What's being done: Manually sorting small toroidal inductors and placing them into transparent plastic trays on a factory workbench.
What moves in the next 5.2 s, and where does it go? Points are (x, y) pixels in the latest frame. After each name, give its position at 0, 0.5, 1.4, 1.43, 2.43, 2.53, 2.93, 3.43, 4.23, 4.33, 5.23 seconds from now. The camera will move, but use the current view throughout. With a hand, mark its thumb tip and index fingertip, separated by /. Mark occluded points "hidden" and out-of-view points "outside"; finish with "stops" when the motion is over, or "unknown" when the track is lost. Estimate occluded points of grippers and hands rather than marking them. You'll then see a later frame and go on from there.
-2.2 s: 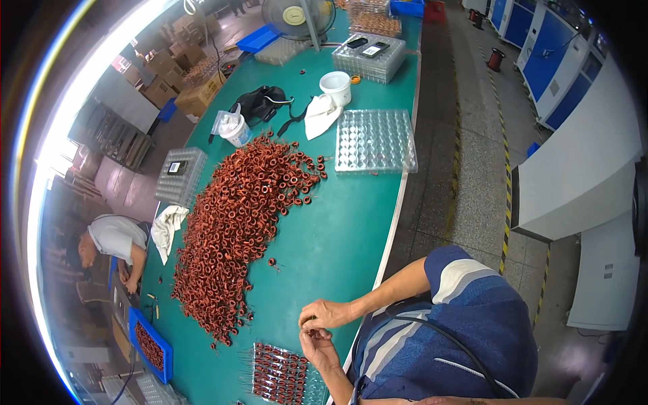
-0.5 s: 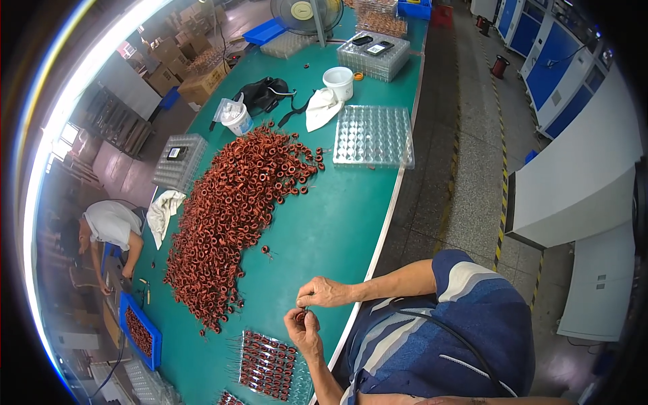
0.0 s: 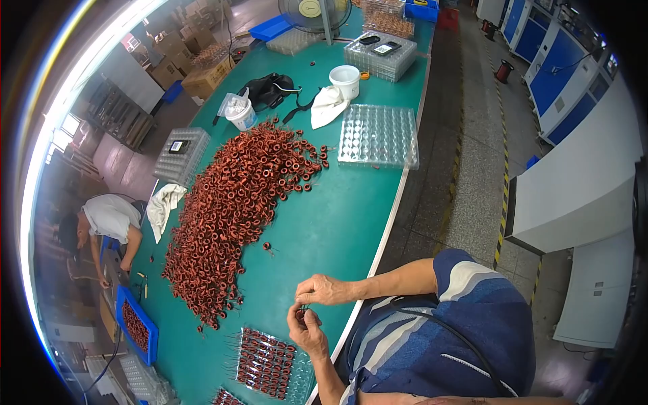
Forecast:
copper-wound toroidal inductor: (301, 314) (294, 313) (286, 314) (287, 313) (286, 316) (288, 317) (299, 320) (306, 317) (319, 314) (319, 315) (322, 326)
left hand: (308, 309)/(300, 304) (295, 308)/(294, 305) (280, 312)/(285, 310) (281, 311)/(285, 309) (290, 314)/(289, 310) (288, 317)/(291, 311) (291, 320)/(299, 316) (304, 318)/(308, 314) (321, 310)/(320, 311) (321, 312)/(319, 311) (332, 325)/(320, 322)
right hand: (298, 301)/(299, 303) (296, 298)/(297, 297) (295, 294)/(298, 301) (296, 297)/(299, 304) (293, 297)/(294, 297) (294, 299)/(292, 297) (297, 304)/(298, 307) (307, 305)/(315, 310) (319, 307)/(327, 311) (318, 306)/(326, 311) (321, 318)/(329, 317)

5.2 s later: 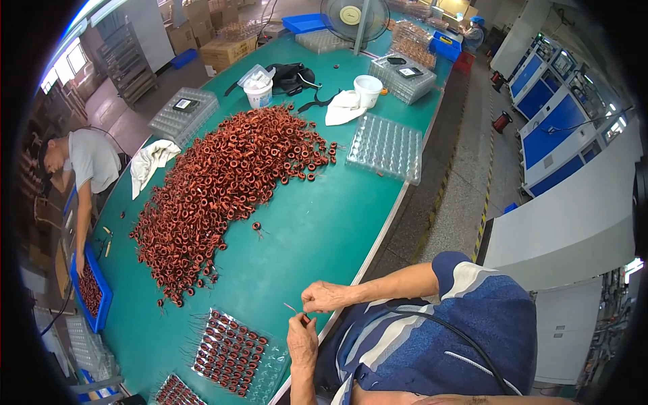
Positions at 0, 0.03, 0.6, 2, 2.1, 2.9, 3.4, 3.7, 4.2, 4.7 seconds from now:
copper-wound toroidal inductor: (305, 320) (305, 319) (284, 315) (267, 338) (272, 346) stops
copper-wound toroidal inductor: (256, 226) (256, 226) (256, 226) (256, 226) (256, 226) (279, 290) (296, 305) (299, 309) (292, 307) (284, 307)
left hand: (315, 321)/(303, 316) (314, 320)/(302, 316) (286, 317)/(282, 306) (294, 363)/(291, 360) (294, 367)/(290, 363) (273, 313)/(270, 310) (299, 306)/(296, 301) (306, 307)/(302, 304) (297, 302)/(293, 298) (281, 302)/(280, 300)
right hand: (306, 311)/(313, 312) (305, 310)/(311, 310) (287, 299)/(295, 304) (272, 341)/(265, 336) (270, 331)/(256, 322) (286, 290)/(276, 290) (298, 300)/(301, 302) (300, 299)/(304, 306) (299, 290)/(301, 291) (296, 292)/(297, 291)

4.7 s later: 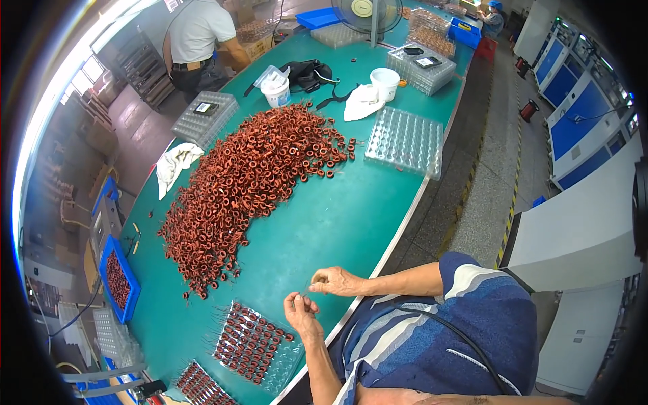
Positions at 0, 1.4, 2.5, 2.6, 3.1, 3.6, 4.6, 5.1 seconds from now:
copper-wound toroidal inductor: (301, 300) (308, 307) (304, 294) (304, 296) (314, 310) (295, 310) (284, 332) (305, 328)
left hand: (297, 295)/(297, 293) (308, 305)/(313, 301) (306, 293)/(300, 290) (308, 295)/(300, 290) (323, 313)/(313, 310) (296, 307)/(296, 297) (288, 327)/(291, 322) (307, 321)/(312, 319)
right hand: (312, 286)/(314, 285) (308, 289)/(310, 297) (309, 284)/(317, 295) (308, 285)/(317, 296) (314, 299)/(324, 304) (302, 291)/(307, 292) (284, 308)/(288, 312) (301, 306)/(307, 312)

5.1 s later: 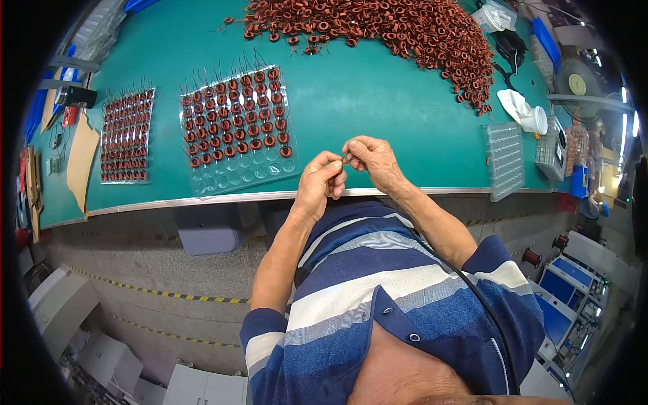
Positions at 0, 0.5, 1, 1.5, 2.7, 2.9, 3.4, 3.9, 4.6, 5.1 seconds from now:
copper-wound toroidal inductor: (338, 164) (326, 168) (240, 174) (266, 159) (272, 143) (274, 140) (274, 140) hidden hidden hidden
small bunch of copper toroidal inductors: hidden hidden hidden hidden (414, 53) (420, 57) (388, 111) (365, 108) (396, 130) (394, 141)
copper-wound toroidal inductor: hidden hidden hidden hidden hidden hidden (383, 91) (390, 91) (415, 108) (415, 108)
left hand: (338, 159)/(342, 162) (326, 164)/(328, 165) (245, 169)/(245, 168) (270, 159)/(269, 156) (283, 136)/(285, 132) (318, 110)/(318, 104) (384, 105)/(386, 104) (379, 91)/(377, 93) (403, 106)/(399, 125) (402, 123)/(395, 133)
right hand: (351, 141)/(344, 152) (332, 158)/(332, 151) (334, 144)/(333, 142) (355, 144)/(353, 141) (418, 55)/(417, 51) (420, 59)/(418, 57) (403, 92)/(395, 87) (413, 103)/(417, 92) (406, 130)/(405, 119) (408, 131)/(402, 130)

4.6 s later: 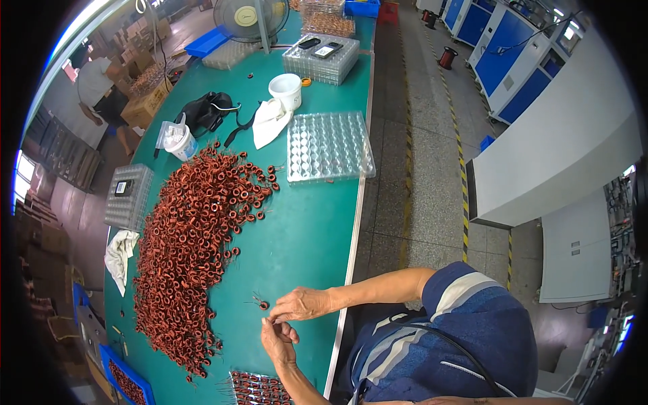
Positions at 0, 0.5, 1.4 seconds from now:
small bunch of copper toroidal inductors: (281, 328) (291, 332) (288, 340)
left hand: (261, 318)/(279, 317) (275, 326)/(286, 324) (285, 331)/(283, 326)
right hand: (281, 323)/(273, 317) (282, 323)/(283, 319) (287, 337)/(295, 332)

